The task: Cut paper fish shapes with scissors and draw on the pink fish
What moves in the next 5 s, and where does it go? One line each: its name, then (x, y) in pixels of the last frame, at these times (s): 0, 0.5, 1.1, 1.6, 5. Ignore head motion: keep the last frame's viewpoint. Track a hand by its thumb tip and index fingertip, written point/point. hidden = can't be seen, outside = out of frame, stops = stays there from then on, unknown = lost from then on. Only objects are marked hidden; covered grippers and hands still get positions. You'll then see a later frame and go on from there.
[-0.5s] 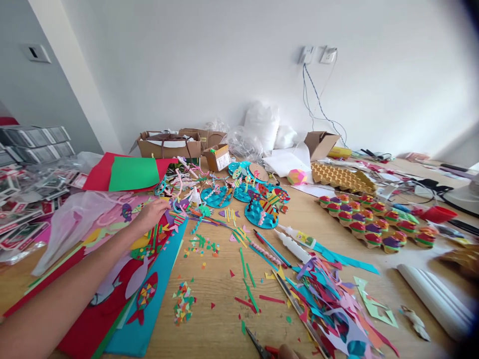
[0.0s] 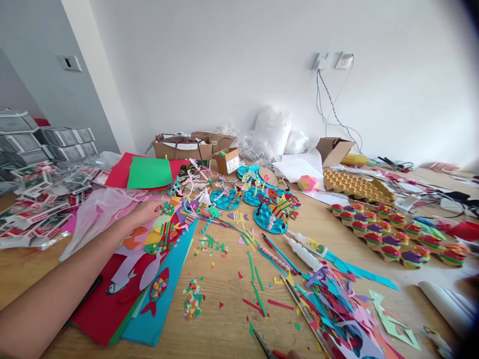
red-handled scissors: hidden outside outside (276, 351) hidden
yellow paper fish with red and green strips: (162, 236) (162, 236) (162, 236) (162, 236) (159, 218)
left hand: (169, 204)/(169, 201) (191, 249)/(198, 249) (214, 317)/(207, 331) (223, 286)/(233, 289) (155, 211)/(152, 213)

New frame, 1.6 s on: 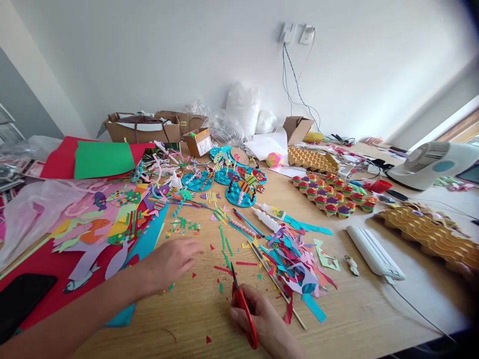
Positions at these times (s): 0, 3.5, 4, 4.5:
yellow paper fish with red and green strips: (131, 222) (120, 208) (115, 181) (214, 246)
left hand: (192, 259)/(203, 259) (113, 200)/(110, 203) (107, 178)/(103, 180) (205, 234)/(202, 237)

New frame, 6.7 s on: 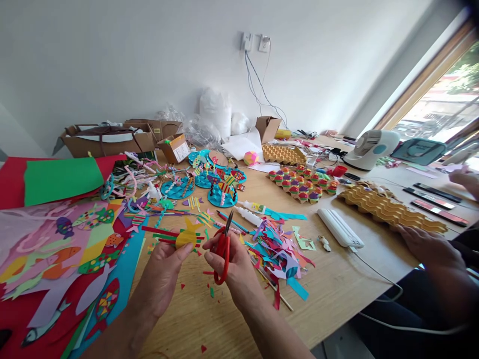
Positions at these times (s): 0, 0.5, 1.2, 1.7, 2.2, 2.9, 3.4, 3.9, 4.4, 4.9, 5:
red-handled scissors: (224, 244) (219, 238) (224, 229) (218, 246) (224, 240) (212, 255) (214, 253) (214, 285) (215, 282) stops
yellow paper fish with red and green strips: (186, 238) (194, 240) (202, 242) (203, 256) (200, 248) (190, 255) (189, 252) (182, 246) (185, 245) stops
left hand: (195, 242)/(197, 235) (200, 247)/(201, 229) (164, 237)/(184, 228) (201, 262)/(211, 250) (210, 250)/(211, 251) (198, 260)/(201, 250) (201, 259)/(208, 245) (194, 247)/(193, 241) (200, 246)/(197, 243) stops
right hand: (205, 252)/(212, 246) (198, 254)/(210, 238) (211, 252)/(214, 233) (214, 256)/(214, 250) (211, 257)/(215, 242) (203, 266)/(205, 257) (201, 265)/(207, 254) (206, 282)/(217, 290) (206, 278)/(216, 289) (205, 274)/(213, 289) (205, 274)/(213, 290)

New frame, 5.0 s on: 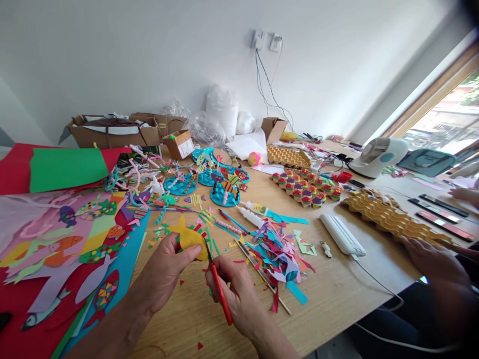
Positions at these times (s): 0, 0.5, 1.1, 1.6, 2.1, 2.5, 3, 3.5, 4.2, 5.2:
red-handled scissors: (216, 277) (216, 277) (217, 277) (217, 282) (216, 286) (216, 288) (216, 290) (217, 288) (218, 288) (217, 294)
yellow paper fish with red and green strips: (192, 241) (192, 243) (193, 243) (193, 247) (192, 251) (191, 255) (191, 255) (193, 257) (193, 258) (194, 267)
right hand: (206, 271)/(213, 288) (207, 271)/(214, 290) (207, 272)/(214, 290) (208, 276)/(216, 295) (207, 283)/(218, 299) (207, 284)/(219, 299) (208, 285)/(216, 301) (209, 284)/(217, 302) (209, 285)/(218, 303) (209, 292)/(217, 307)

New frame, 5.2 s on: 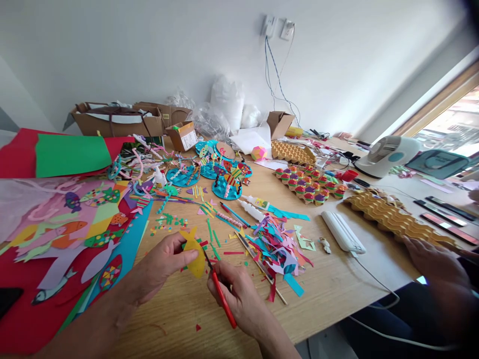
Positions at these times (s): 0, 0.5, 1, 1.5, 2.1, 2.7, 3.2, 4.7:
red-handled scissors: (216, 281) (217, 282) (216, 280) (214, 283) (214, 279) (215, 280) (215, 280) (237, 252)
yellow paper fish with red and green strips: (195, 254) (195, 255) (194, 256) (193, 256) (194, 256) (195, 257) (195, 257) (198, 267)
left hand: (203, 251)/(210, 241) (205, 256)/(212, 243) (203, 253)/(210, 244) (200, 249)/(206, 241) (201, 250)/(209, 244) (202, 253)/(210, 248) (203, 254)/(210, 250) (198, 270)/(202, 275)
right hand: (208, 279)/(216, 293) (208, 278)/(218, 293) (208, 279)/(220, 294) (207, 279)/(217, 293) (207, 277)/(217, 291) (208, 279)/(218, 293) (208, 278)/(219, 291) (215, 269)/(222, 255)

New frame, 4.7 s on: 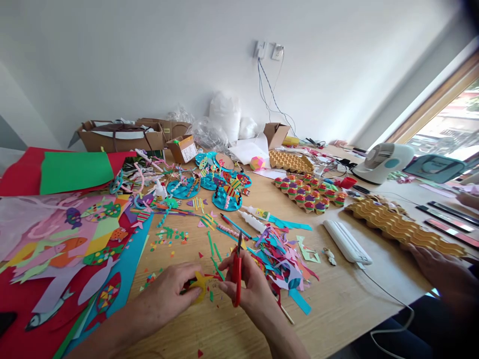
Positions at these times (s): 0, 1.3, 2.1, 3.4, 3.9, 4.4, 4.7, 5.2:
red-handled scissors: (238, 267) (245, 254) (235, 252) (226, 260) (229, 270) (217, 298) stops
yellow paper fish with red and green strips: (199, 284) (215, 264) (197, 255) (195, 260) (187, 255) (189, 250) stops
left hand: (199, 287)/(203, 293) (178, 261)/(182, 254) (204, 260)/(201, 260) (211, 269)/(209, 267) (199, 261)/(201, 261) (202, 258)/(204, 260) (201, 257)/(202, 260) (202, 255)/(204, 253)
right hand: (216, 286)/(224, 270) (227, 263)/(233, 253) (216, 258)/(222, 250) (207, 272)/(216, 261) (217, 270)/(220, 275) (209, 288)/(215, 305) stops

